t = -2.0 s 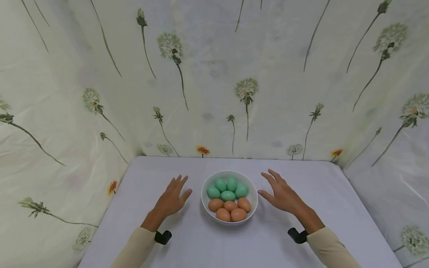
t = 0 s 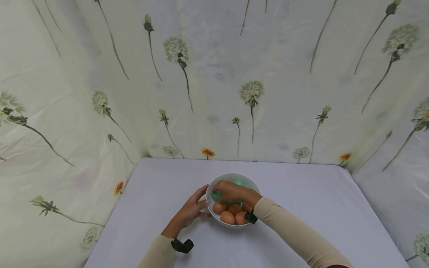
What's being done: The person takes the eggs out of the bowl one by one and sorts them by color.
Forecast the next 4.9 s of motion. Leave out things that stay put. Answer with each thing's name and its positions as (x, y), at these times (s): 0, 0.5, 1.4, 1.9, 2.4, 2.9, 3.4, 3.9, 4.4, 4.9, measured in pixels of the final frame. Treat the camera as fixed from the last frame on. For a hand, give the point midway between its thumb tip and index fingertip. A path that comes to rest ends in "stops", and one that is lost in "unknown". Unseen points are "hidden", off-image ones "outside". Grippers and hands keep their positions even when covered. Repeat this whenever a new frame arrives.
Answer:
green egg: (217, 194) (218, 195) (224, 190) (260, 181) (282, 193) (288, 200) (292, 199) stops
right hand: (223, 195) (223, 196) (229, 189) (264, 179) (284, 190) (290, 195) (288, 188) (262, 180) (231, 188) (221, 198)

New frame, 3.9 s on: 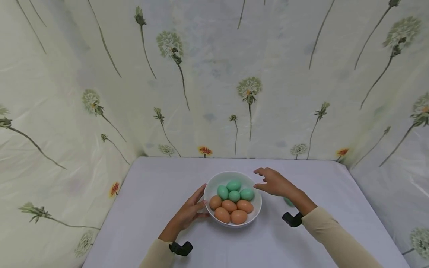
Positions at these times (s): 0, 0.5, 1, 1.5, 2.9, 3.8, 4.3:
brown egg: (215, 203) (215, 203) (215, 202) (214, 199) (242, 185) (253, 185) (256, 185)
right hand: (261, 178) (229, 187) (219, 197) (219, 200) (246, 184) (257, 184) (259, 184)

